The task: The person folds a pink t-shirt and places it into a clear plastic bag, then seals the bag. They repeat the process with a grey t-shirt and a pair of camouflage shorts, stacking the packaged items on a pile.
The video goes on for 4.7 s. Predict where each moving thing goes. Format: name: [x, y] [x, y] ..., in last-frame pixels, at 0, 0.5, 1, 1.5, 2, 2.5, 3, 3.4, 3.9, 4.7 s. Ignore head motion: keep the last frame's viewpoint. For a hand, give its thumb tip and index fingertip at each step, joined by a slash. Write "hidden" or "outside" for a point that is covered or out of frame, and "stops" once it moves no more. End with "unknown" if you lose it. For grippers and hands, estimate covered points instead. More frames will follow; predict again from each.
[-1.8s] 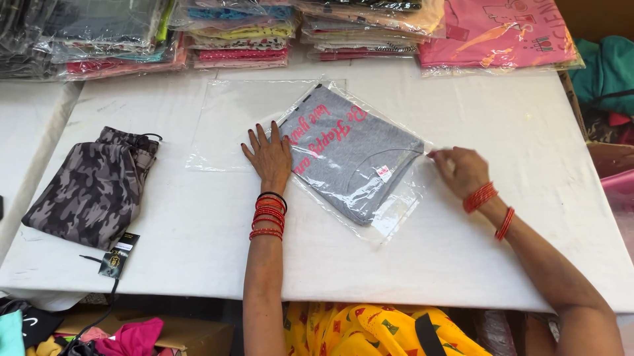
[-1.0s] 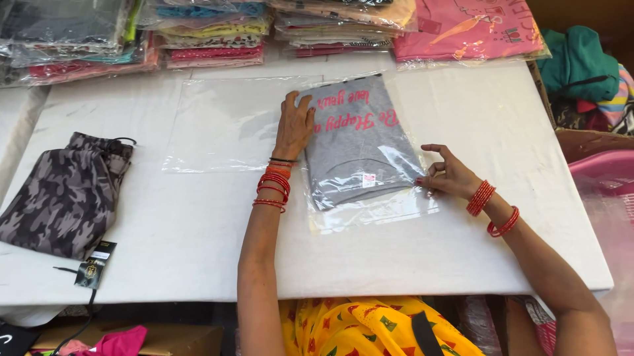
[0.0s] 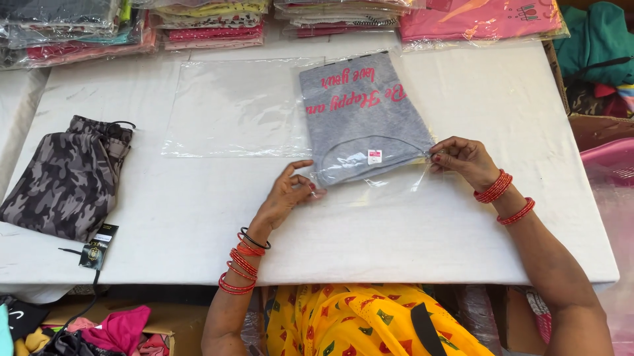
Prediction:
grey t-shirt in clear plastic bag: [365, 119] [369, 120] [372, 118] [381, 108] [369, 120] [377, 115] [389, 121] [378, 125] [375, 135] [572, 1]
left hand: [313, 188]/[311, 161] [333, 191]/[335, 180] [320, 185]/[319, 174] [315, 156]/[315, 145] [310, 174]/[312, 170] [328, 173]/[329, 172] [329, 188]/[330, 174] [350, 184]/[345, 165] [328, 178]/[322, 163] [474, 9]/outside
right hand: [438, 157]/[431, 151] [443, 153]/[434, 147] [449, 155]/[445, 138] [453, 142]/[451, 130] [431, 172]/[426, 162] [441, 162]/[437, 156] [400, 199]/[400, 191] [361, 210]/[360, 198] [442, 134]/[456, 106] outside

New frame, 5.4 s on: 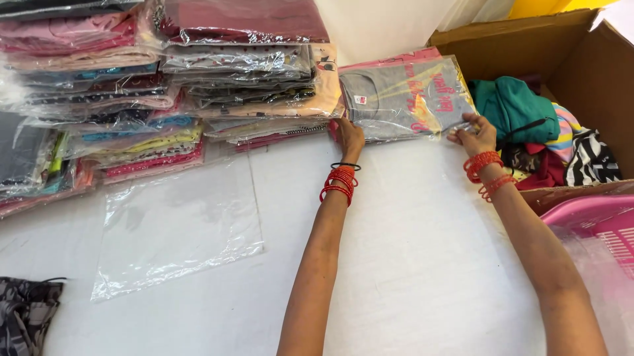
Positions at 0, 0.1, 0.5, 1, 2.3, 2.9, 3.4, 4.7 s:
grey t-shirt in clear plastic bag: [406, 99] [405, 96] [401, 88] [402, 89] [387, 98] stops
camouflage shorts: [25, 318] [25, 318] [25, 318] [25, 318] [25, 318] [25, 318] [29, 285] [356, 230]
left hand: [355, 125]/[344, 113] [355, 124]/[344, 112] [358, 116]/[343, 113] [368, 136]/[346, 121] [368, 156]/[359, 145] [213, 229]/[198, 209] [73, 280]/[32, 276] [338, 226]/[344, 209]
right hand: [459, 130]/[467, 115] [456, 119]/[459, 106] [452, 112]/[450, 103] [453, 112]/[451, 102] [397, 155]/[403, 126] [392, 206]/[393, 177] [380, 191]/[386, 166] [389, 206]/[383, 185]

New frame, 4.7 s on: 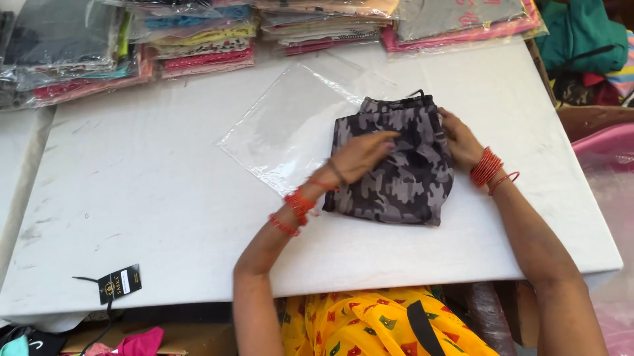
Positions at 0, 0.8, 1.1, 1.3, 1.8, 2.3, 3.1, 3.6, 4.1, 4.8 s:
camouflage shorts: [391, 163] [394, 161] [396, 154] [395, 154] [399, 153] [423, 177] [441, 184] [436, 157] [476, 145] [491, 102]
clear plastic bag: [297, 129] [297, 129] [297, 129] [297, 129] [297, 129] [297, 129] [297, 129] [297, 129] [310, 115] [309, 121]
left hand: [387, 146]/[392, 132] [362, 125]/[348, 96] [367, 108]/[361, 89] [367, 109]/[356, 88] [357, 171]/[338, 140] [365, 175]/[355, 146] [389, 213]/[357, 178] [360, 155]/[357, 130] [371, 125]/[376, 112] [354, 147]/[349, 132]
right hand: [434, 137]/[429, 116] [423, 139]/[444, 96] [439, 111]/[451, 100] [437, 116]/[450, 99] [393, 116]/[407, 90] [455, 158]/[449, 153] [479, 166]/[469, 158] [485, 156]/[476, 147] [535, 150]/[526, 137] [561, 97]/[540, 91]

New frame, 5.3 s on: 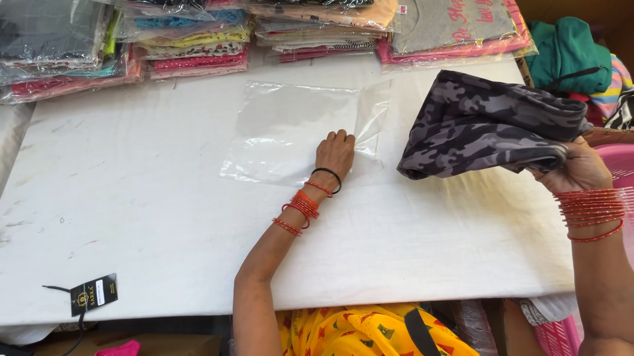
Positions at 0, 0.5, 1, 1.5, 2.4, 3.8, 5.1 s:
camouflage shorts: [490, 126] [479, 118] [457, 121] [437, 100] [438, 110] [407, 158] [412, 172]
clear plastic bag: [305, 133] [201, 86] [163, 194] [327, 169] [305, 138] [287, 142] [281, 125]
left hand: [346, 147]/[347, 146] [228, 136]/[219, 131] [237, 200]/[222, 195] [370, 212]/[364, 207] [349, 203]/[330, 192] [337, 173]/[340, 171] [341, 164]/[346, 147]
right hand: [555, 125]/[538, 118] [551, 118]/[530, 107] [518, 123]/[504, 110] [496, 106]/[478, 96] [484, 125]/[472, 102] [461, 166]/[452, 160] [396, 149]/[394, 108]

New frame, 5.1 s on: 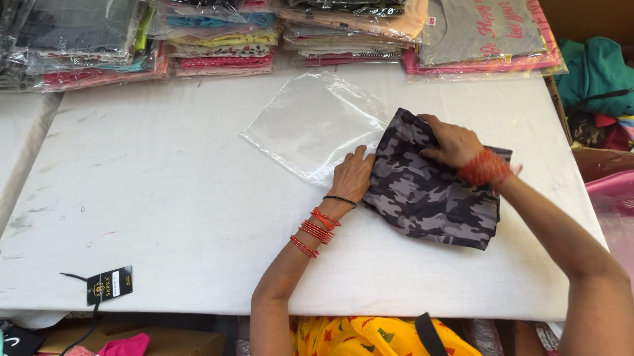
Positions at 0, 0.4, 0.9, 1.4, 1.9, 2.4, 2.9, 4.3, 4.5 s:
camouflage shorts: [434, 185] [431, 196] [430, 183] [419, 182] [371, 173] [378, 177] [380, 179] [395, 183] [390, 183]
clear plastic bag: [317, 129] [319, 132] [319, 134] [313, 127] [291, 171] [286, 165] [290, 165] [293, 191] [294, 184]
left hand: [362, 171]/[369, 155] [360, 171]/[369, 139] [362, 169]/[377, 139] [374, 166]/[388, 137] [366, 172]/[380, 135] [353, 167]/[358, 149] [353, 160]/[349, 160] [344, 150]/[341, 143] [353, 150]/[353, 146]
right hand: [420, 160]/[421, 120] [414, 225]/[409, 179] [425, 204]/[420, 174] [421, 188]/[406, 162] [377, 179]/[378, 167] [421, 182]/[430, 137] [424, 182]/[417, 165] [442, 182]/[428, 172] [435, 176]/[421, 166]

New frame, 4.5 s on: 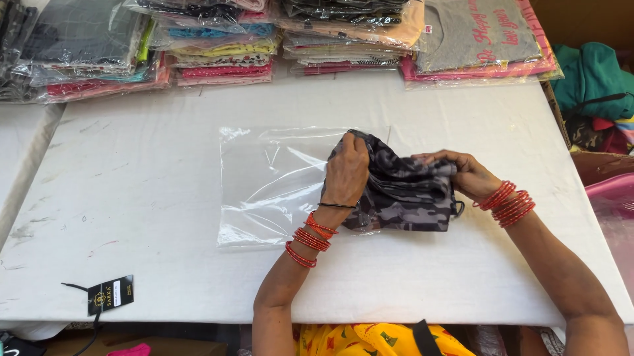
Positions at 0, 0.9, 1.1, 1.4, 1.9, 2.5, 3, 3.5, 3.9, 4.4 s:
camouflage shorts: [391, 186] [381, 182] [383, 183] [382, 185] [360, 181] [303, 155] [298, 158] [323, 170] [322, 172] [329, 176]
clear plastic bag: [295, 188] [295, 176] [293, 176] [290, 177] [299, 168] [315, 163] [317, 170] [341, 188] [347, 198] [344, 198]
left hand: [354, 154]/[354, 149] [355, 166]/[353, 169] [351, 166]/[363, 145] [353, 162]/[357, 139] [360, 165]/[364, 132] [369, 178]/[378, 143] [373, 181]/[394, 156] [409, 201]/[442, 184] [376, 196]/[381, 163] [344, 222]/[333, 180]
right hand: [436, 178]/[421, 168] [435, 188]/[431, 175] [432, 191]/[431, 173] [432, 186]/[433, 170] [417, 184]/[410, 161] [352, 169]/[345, 174] [353, 186]/[348, 182] [363, 195]/[355, 167] [358, 188]/[354, 162] [313, 153]/[313, 126]

